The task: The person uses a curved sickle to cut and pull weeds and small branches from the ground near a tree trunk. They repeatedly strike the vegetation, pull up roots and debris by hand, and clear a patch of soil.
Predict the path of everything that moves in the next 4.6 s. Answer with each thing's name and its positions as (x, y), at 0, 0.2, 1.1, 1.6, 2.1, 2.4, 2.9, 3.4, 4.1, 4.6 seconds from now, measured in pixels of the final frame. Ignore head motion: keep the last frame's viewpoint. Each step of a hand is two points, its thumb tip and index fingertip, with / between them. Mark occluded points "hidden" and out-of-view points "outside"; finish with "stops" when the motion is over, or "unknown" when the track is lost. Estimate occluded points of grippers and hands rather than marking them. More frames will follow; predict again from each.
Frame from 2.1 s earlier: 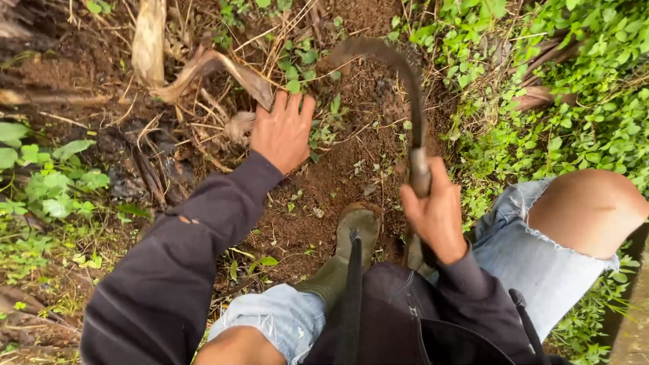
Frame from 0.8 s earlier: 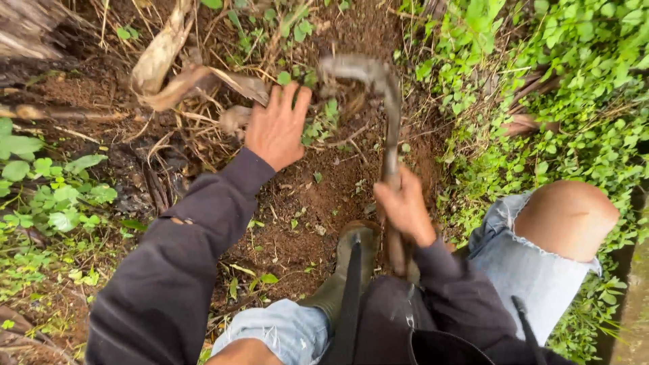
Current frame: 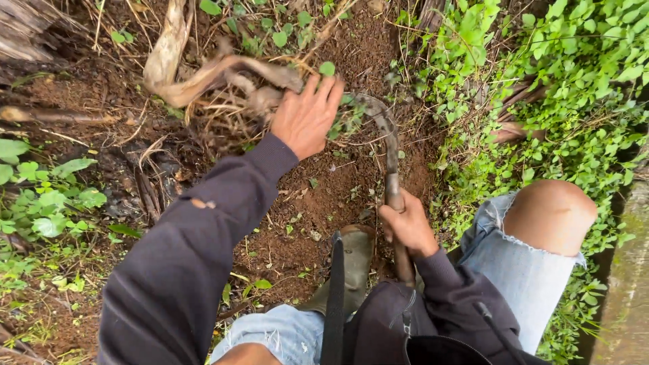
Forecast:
curved sickle with wooden handle: (392, 167) (417, 138) (385, 114) (400, 115) (403, 77) (420, 108) (418, 81) (385, 118) (344, 102) (352, 110)
bundle of dried banana leaf, twigs and weeds: (259, 93) (266, 89) (211, 95) (247, 68) (244, 78) (246, 73) (283, 76) (222, 115) (202, 124) (197, 122)
left hand: (312, 121)/(335, 83) (317, 118)/(344, 64) (279, 135)/(279, 75) (312, 99)/(315, 29) (310, 107)/(313, 48) (310, 99)/(308, 47) (338, 98)/(352, 34) (279, 139)/(282, 103) (270, 140)/(257, 95) (268, 136)/(250, 86)
right hand: (385, 214)/(383, 207) (392, 179)/(392, 173) (372, 159)/(371, 162) (381, 162)/(383, 157) (372, 132)/(377, 125) (392, 154)/(398, 157) (401, 133)/(407, 115) (371, 163)/(374, 152) (337, 154)/(337, 145) (352, 160)/(354, 141)

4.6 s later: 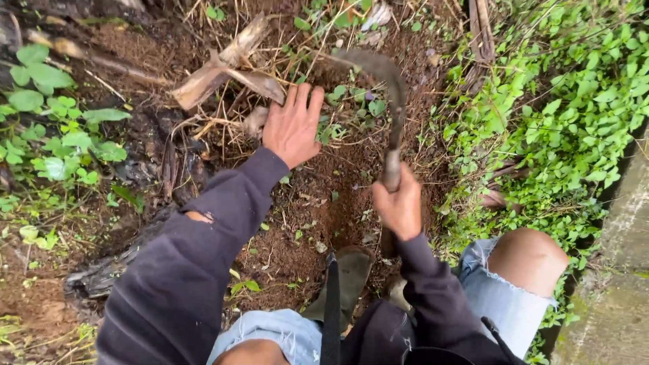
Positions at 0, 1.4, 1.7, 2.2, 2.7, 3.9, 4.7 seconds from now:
curved sickle with wooden handle: (393, 140) (415, 110) (435, 127) (428, 128) (368, 114) (267, 72) (233, 98)
bundle of dried banana leaf, twigs and weeds: (256, 109) (283, 78) (285, 92) (267, 100) (229, 134) (226, 140) (219, 171)
left hand: (314, 141)/(316, 93) (336, 105)/(342, 71) (331, 129)/(351, 98) (312, 135)/(329, 104) (283, 156)/(281, 114) (281, 119)/(254, 91) (272, 164)/(243, 143)
right hand: (382, 184)/(387, 168) (399, 154)/(404, 148) (404, 171)/(414, 156) (403, 178)/(410, 161) (357, 166)/(362, 144) (303, 121)/(301, 101) (275, 125)/(268, 109)

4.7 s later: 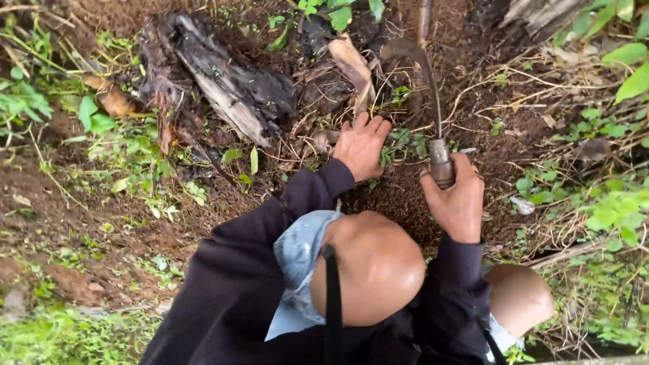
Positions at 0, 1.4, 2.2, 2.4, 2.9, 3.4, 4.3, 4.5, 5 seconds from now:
curved sickle with wooden handle: (439, 132) (442, 95) (415, 80) (405, 148) (438, 145) (456, 112) (392, 160) (352, 135) (344, 119)
bundle of dried banana leaf, twigs and weeds: (347, 117) (307, 90) (308, 97) (298, 119) (309, 133) (322, 119) (256, 116) (180, 112) (202, 67)
left hand: (374, 164)/(384, 132) (325, 111)/(317, 98) (329, 121)/(336, 86) (326, 150)/(327, 108) (330, 161)/(346, 133) (346, 151)/(362, 110) (306, 130)/(311, 74) (234, 90)/(239, 44) (288, 104)/(271, 25)
right hand: (429, 177)/(441, 167) (435, 150)/(441, 142) (406, 129)/(409, 122) (400, 192)/(403, 186) (423, 183)/(428, 182) (433, 159)/(436, 151) (388, 205)/(405, 207) (349, 178)/(359, 179) (343, 154)/(355, 141)

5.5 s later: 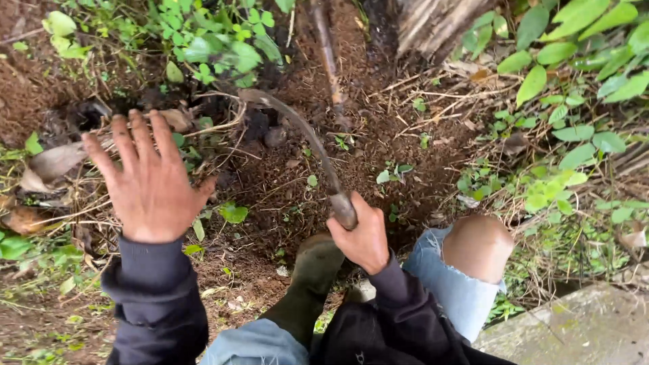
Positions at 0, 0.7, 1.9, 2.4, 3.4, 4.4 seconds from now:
curved sickle with wooden handle: (336, 189) (444, 190) (503, 198) (469, 230) (515, 234) (437, 185)
handful of leafy weeds and dry stems: hidden (422, 89) (469, 96) (421, 137) (464, 145) (386, 103)
left hand: (227, 177)/(152, 110) (418, 110)/(416, 103) (466, 108)/(466, 110) (406, 151)/(409, 141) (461, 175)/(462, 137) (415, 132)/(379, 93)
right hand: (331, 216)/(333, 204) (414, 222)/(427, 212) (476, 230)/(483, 220) (444, 261)/(451, 254) (476, 250)/(483, 252) (416, 219)/(428, 211)

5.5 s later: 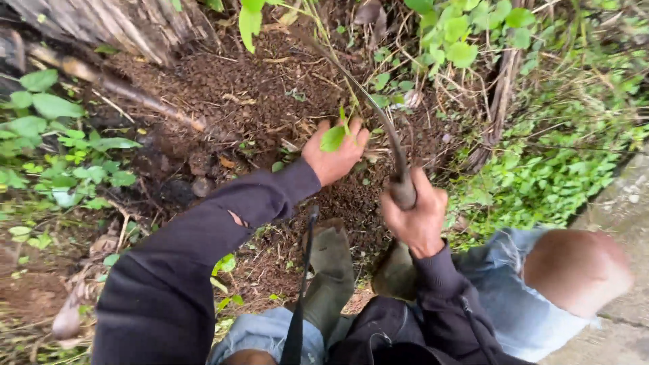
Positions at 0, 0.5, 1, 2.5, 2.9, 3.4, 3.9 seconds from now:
curved sickle with wooden handle: (399, 157) (447, 211) (464, 194) (467, 167) (512, 149) (543, 151) (506, 171)
handful of leafy weeds and dry stems: (340, 132) (368, 106) (462, 89) (415, 65) (430, 45) (461, 29) (450, 7)
left hand: (357, 154)/(359, 133) (353, 135)/(349, 121) (445, 66)/(476, 86) (401, 125)/(422, 85) (434, 76)/(431, 73) (462, 61)/(503, 40) (455, 39)/(451, 37)
right hand: (392, 191)/(396, 188) (405, 224)/(412, 224) (429, 220)/(435, 231) (440, 203)/(445, 192) (472, 178)/(477, 175) (497, 176)/(504, 180) (476, 204)/(480, 200)

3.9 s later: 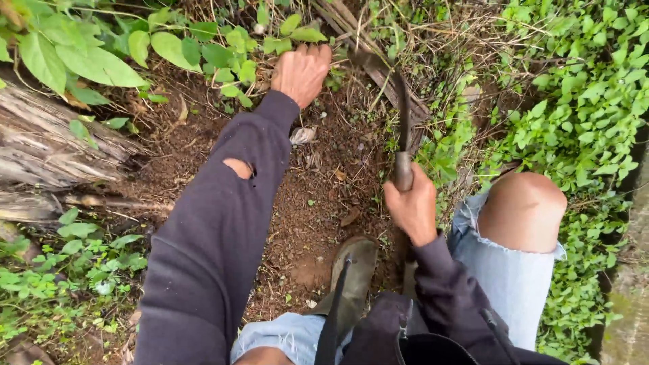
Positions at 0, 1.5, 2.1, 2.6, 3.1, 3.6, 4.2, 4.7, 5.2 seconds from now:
curved sickle with wooden handle: (404, 144) (308, 71) (290, 67) (336, 140) (346, 130) (308, 130) (360, 97) (343, 97) (355, 98)
handful of leafy weeds and dry stems: (296, 43) (247, 135) (201, 112) (212, 107) (222, 87) (229, 62) (231, 104) (246, 91) (272, 73)
long dried brown banana stalk: (377, 66) (297, 100) (271, 88) (292, 101) (281, 108) (282, 97) (303, 123) (315, 98) (331, 92)
left hand: (318, 60)/(312, 61) (267, 140)/(255, 128) (235, 134)/(176, 82) (228, 132)/(235, 87) (221, 78)/(219, 73) (248, 79)/(268, 38) (264, 138)/(258, 106) (281, 108)/(269, 22) (294, 95)/(294, 61)
right hand: (390, 185)/(397, 179) (325, 119)/(321, 99) (308, 120)/(311, 96) (340, 186)/(345, 174) (340, 168)/(346, 155) (314, 173)/(321, 150) (350, 149)/(358, 134) (342, 149)/(346, 139) (354, 143)/(357, 127)

